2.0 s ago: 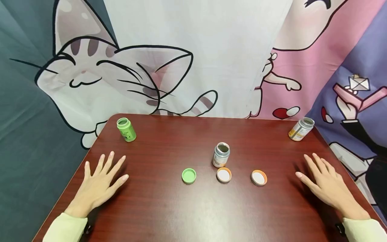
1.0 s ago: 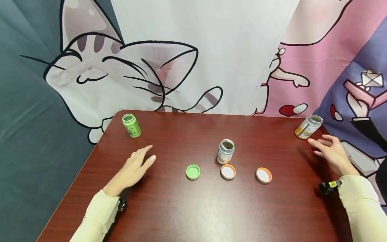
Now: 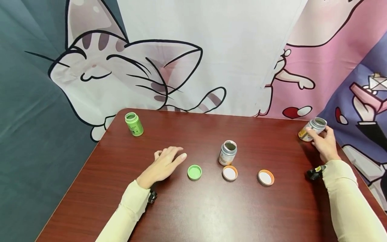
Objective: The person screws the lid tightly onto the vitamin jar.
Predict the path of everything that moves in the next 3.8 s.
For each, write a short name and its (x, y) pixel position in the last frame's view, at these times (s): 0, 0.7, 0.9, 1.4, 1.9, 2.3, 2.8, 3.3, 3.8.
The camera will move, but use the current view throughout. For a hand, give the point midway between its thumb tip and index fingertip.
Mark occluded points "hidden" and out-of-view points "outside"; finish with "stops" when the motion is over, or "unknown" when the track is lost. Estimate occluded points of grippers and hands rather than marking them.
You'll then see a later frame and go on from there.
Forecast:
gray vitamin jar with yellow label: (312, 130) (305, 134) (300, 136) (289, 141) (279, 147) (268, 151) stops
left hand: (183, 153) (203, 168) (211, 172) (235, 178) (254, 181) (263, 180) (270, 178) (271, 181) (269, 177)
right hand: (317, 127) (310, 132) (302, 134) (291, 139) (280, 145) (269, 149) (265, 151) (263, 149) (262, 150)

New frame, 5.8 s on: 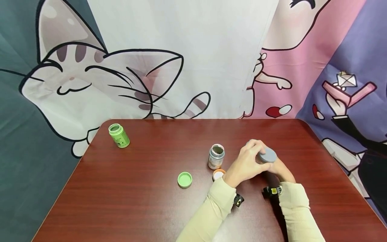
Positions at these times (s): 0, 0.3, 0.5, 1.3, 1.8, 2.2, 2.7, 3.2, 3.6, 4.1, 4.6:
gray lid with orange inner rim: (267, 155) (260, 148) (257, 146) (256, 143) stops
left hand: (269, 160) (264, 148) (259, 146) (258, 145) (260, 147) (259, 147) (259, 146) (258, 144) (256, 141) stops

